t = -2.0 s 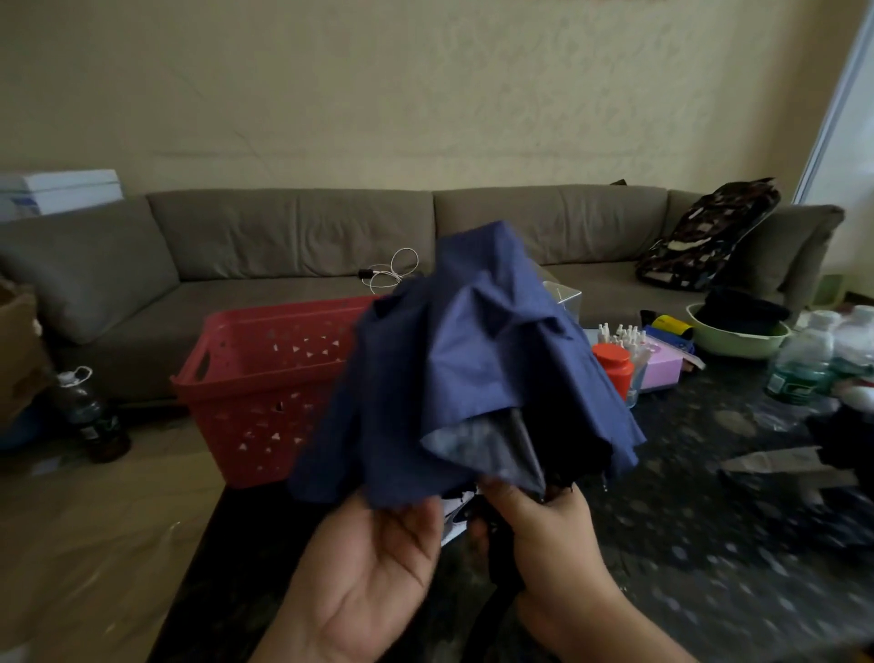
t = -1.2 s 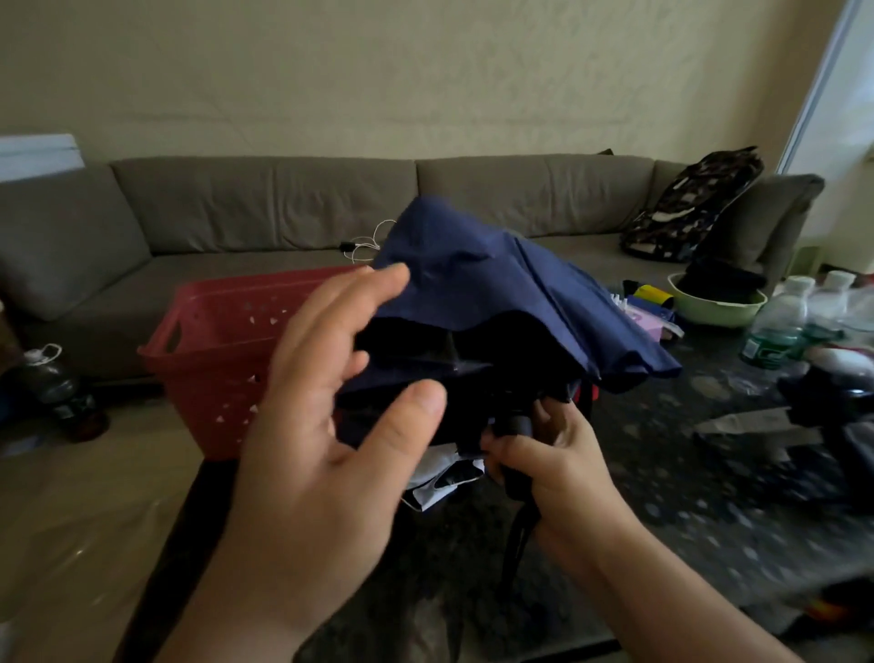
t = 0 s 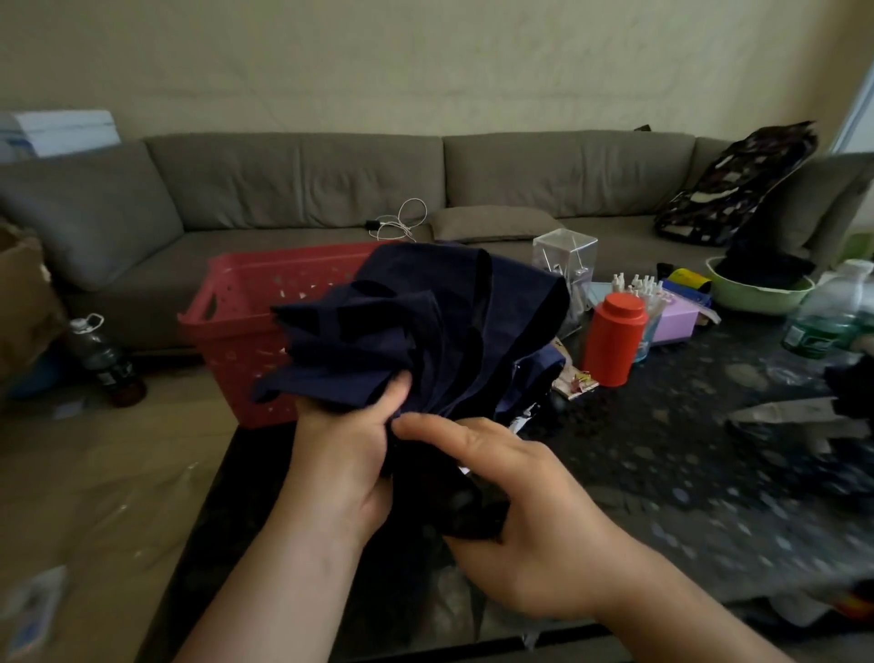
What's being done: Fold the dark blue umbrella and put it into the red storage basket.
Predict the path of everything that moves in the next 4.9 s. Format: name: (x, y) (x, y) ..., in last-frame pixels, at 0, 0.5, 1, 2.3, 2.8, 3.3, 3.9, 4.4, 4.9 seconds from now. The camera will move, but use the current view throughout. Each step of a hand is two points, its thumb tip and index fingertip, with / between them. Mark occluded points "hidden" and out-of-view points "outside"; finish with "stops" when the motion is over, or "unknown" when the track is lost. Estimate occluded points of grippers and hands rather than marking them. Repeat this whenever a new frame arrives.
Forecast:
dark blue folding umbrella: (421, 349) (413, 332) (431, 344) (460, 339) (517, 367) (483, 352) (522, 340) (489, 346) (502, 359)
left hand: (409, 377)/(367, 346) (443, 400)/(385, 336) (443, 413)/(407, 344) unknown
right hand: (465, 525)/(407, 417) (520, 348)/(507, 279) (564, 351)/(600, 366) (488, 364)/(471, 361) (535, 361)/(519, 348) (561, 351)/(510, 352) (521, 379)/(484, 386) (475, 413)/(480, 349) (557, 363)/(490, 368)

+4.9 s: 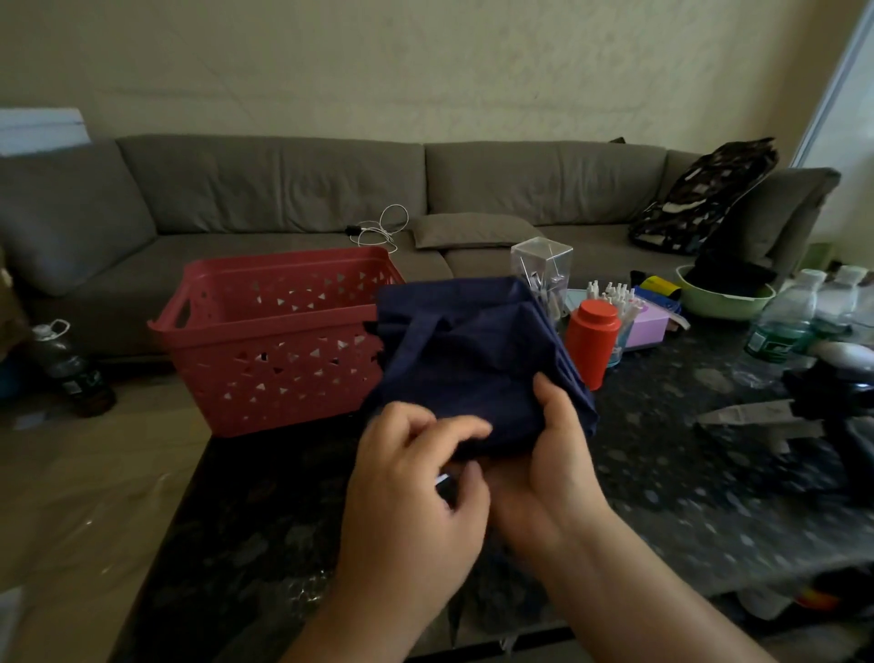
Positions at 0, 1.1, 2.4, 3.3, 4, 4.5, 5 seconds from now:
dark blue folding umbrella: (475, 366) (329, 368) (378, 388) (407, 416) (422, 429) (380, 411) (414, 447)
left hand: (470, 470)/(490, 433) (333, 358)/(341, 361) (375, 378)/(312, 353) (386, 393)/(379, 367) (393, 402)/(405, 382) (385, 391)/(343, 361) (421, 406)/(386, 380)
right hand: (529, 370)/(465, 375) (425, 441)/(403, 415) (479, 379)/(470, 368) (564, 328)/(498, 368) (571, 331)/(516, 373) (642, 356)/(656, 329) (443, 411)/(464, 338)

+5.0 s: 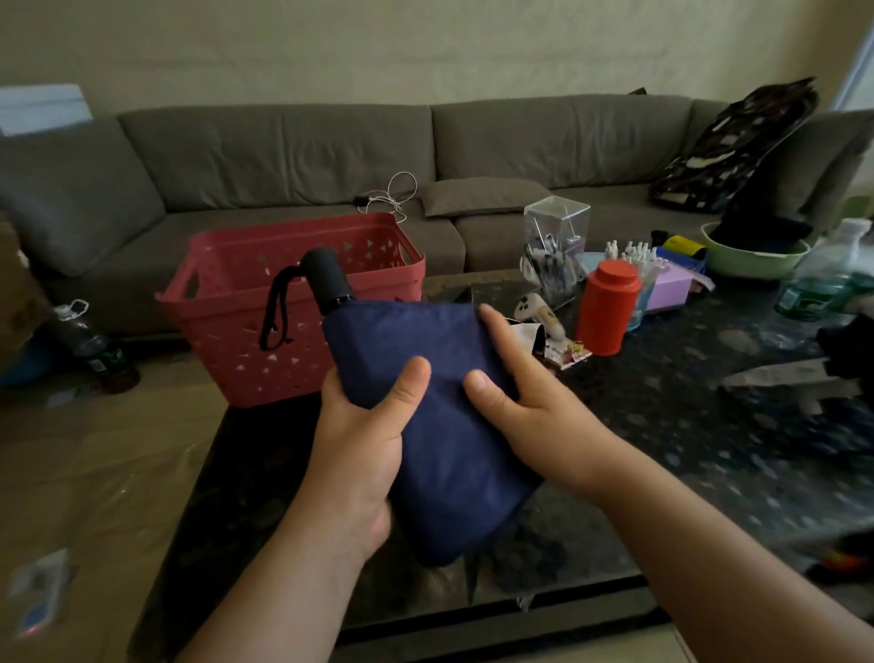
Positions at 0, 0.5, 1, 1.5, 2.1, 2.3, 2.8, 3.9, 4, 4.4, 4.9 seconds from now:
dark blue folding umbrella: (426, 410) (456, 401) (473, 429) (435, 396) (424, 389) (430, 389) (449, 403) (456, 400) (461, 400) (475, 419) (471, 425)
left hand: (432, 366)/(396, 344) (401, 359)/(433, 362) (443, 350)/(489, 394) (379, 338)/(453, 351) (404, 344)/(413, 350) (427, 365)/(396, 317) (492, 447)/(370, 309) (498, 460)/(399, 334) (495, 460)/(402, 330) (505, 453)/(434, 333) (494, 443)/(427, 318)
right hand: (455, 372)/(476, 297) (486, 353)/(509, 302) (506, 336)/(505, 277) (480, 336)/(468, 353) (463, 375)/(460, 383) (484, 353)/(507, 386) (503, 330)/(508, 290) (531, 307)/(515, 283) (532, 305)/(514, 289) (493, 330)/(499, 331) (470, 357)/(477, 331)

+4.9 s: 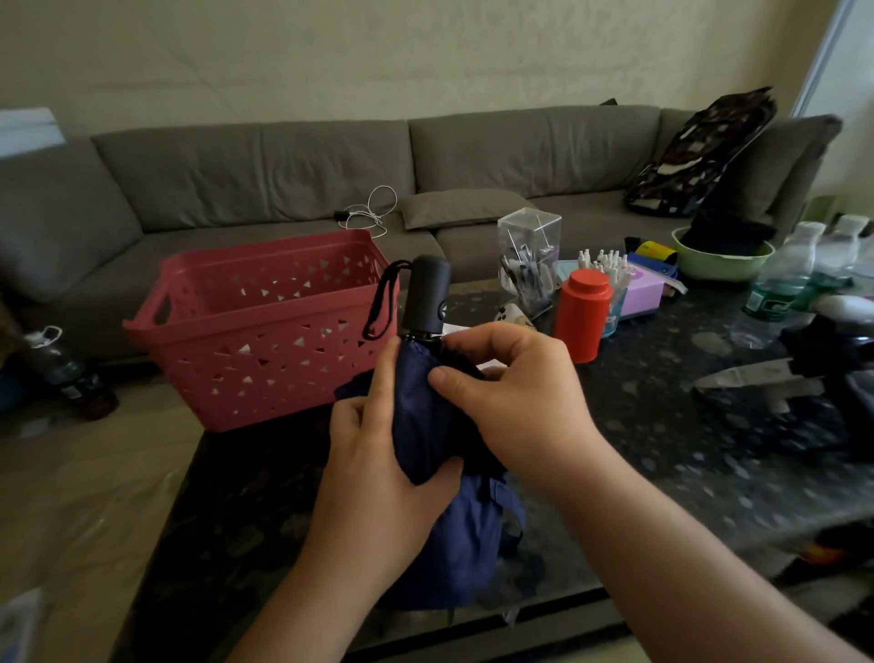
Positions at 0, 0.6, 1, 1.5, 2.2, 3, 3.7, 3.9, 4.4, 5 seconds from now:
dark blue folding umbrella: (437, 444) (416, 446) (395, 458) (406, 445) (400, 449) (376, 408) (355, 398) (366, 401) (377, 408) (419, 427)
left hand: (463, 459)/(388, 339) (425, 424)/(373, 360) (400, 411)/(386, 379) (408, 390)/(423, 391) (403, 388)/(435, 400) (349, 355)/(400, 361) (361, 356)/(372, 357) (357, 364)/(367, 362) (404, 403)/(373, 357) (451, 456)/(424, 375)
right hand: (435, 376)/(440, 349) (493, 314)/(496, 325) (398, 421)/(414, 430) (412, 412)/(428, 413) (416, 402)/(440, 402) (448, 394)/(449, 406) (400, 435)/(415, 432) (412, 443)/(431, 444) (424, 370)/(431, 343) (438, 384)/(453, 390)

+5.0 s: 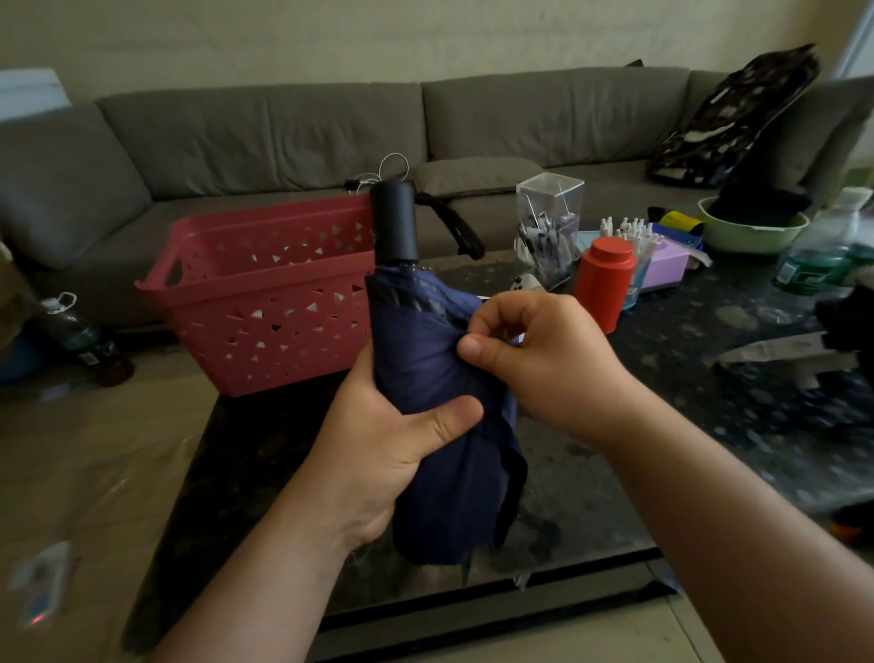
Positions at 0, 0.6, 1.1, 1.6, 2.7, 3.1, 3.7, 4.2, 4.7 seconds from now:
dark blue folding umbrella: (440, 390) (430, 395) (446, 407) (422, 409) (402, 383) (399, 386) (388, 359) (362, 336) (348, 318)
left hand: (475, 419)/(445, 338) (465, 416)/(429, 336) (471, 406)/(454, 343) (397, 349)/(458, 369) (374, 340)/(424, 344) (380, 351)/(428, 348) (375, 325)/(415, 323) (314, 307)/(355, 320) (306, 286)/(312, 288)
right hand: (460, 347)/(476, 352) (443, 349)/(474, 358) (463, 334)/(485, 312) (478, 336)/(480, 328) (437, 380)/(417, 379) (419, 438)/(396, 426) (414, 416)/(412, 403) (416, 407)/(422, 409) (411, 390)/(396, 361)

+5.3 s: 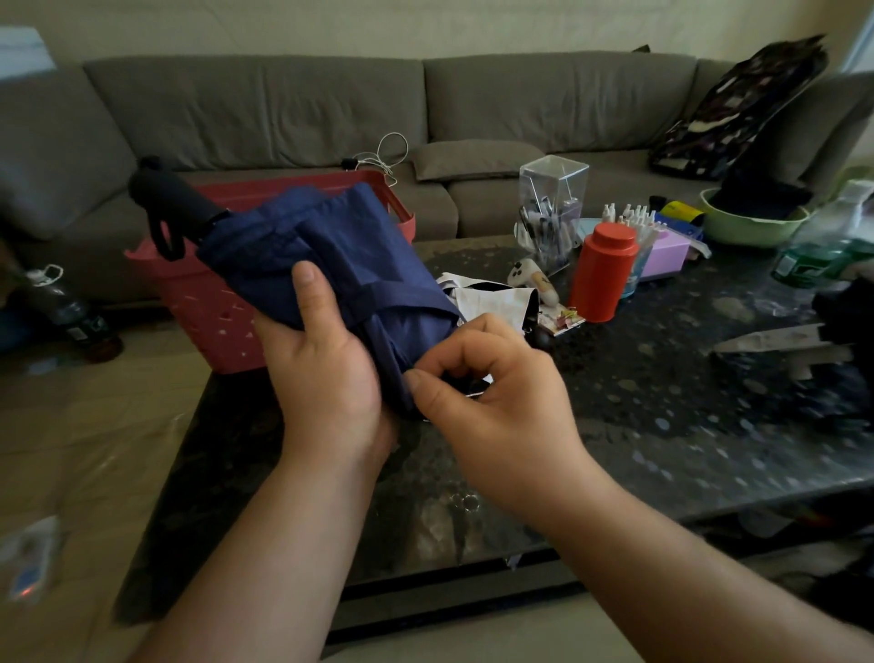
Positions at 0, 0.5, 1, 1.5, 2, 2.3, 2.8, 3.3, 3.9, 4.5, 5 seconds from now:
dark blue folding umbrella: (341, 280) (334, 279) (347, 276) (368, 305) (373, 319) (397, 332) (420, 353) (432, 365) (427, 361) (428, 346) (397, 341)
left hand: (304, 270)/(279, 263) (310, 263)/(287, 266) (320, 266)/(283, 256) (336, 275)/(339, 267) (347, 278)/(345, 281) (409, 291)/(384, 276) (440, 307)/(448, 304) (430, 329)/(479, 335) (431, 322)/(456, 329) (415, 305)/(379, 232) (402, 311)/(398, 287)
right hand: (403, 376)/(414, 384) (395, 386)/(391, 340) (397, 390)/(395, 339) (419, 373)/(432, 381) (439, 367)/(439, 347) (425, 327)/(443, 352) (452, 327)/(476, 354) (435, 344)/(467, 370) (474, 326)/(508, 356) (483, 330)/(509, 347) (481, 323)/(484, 303)

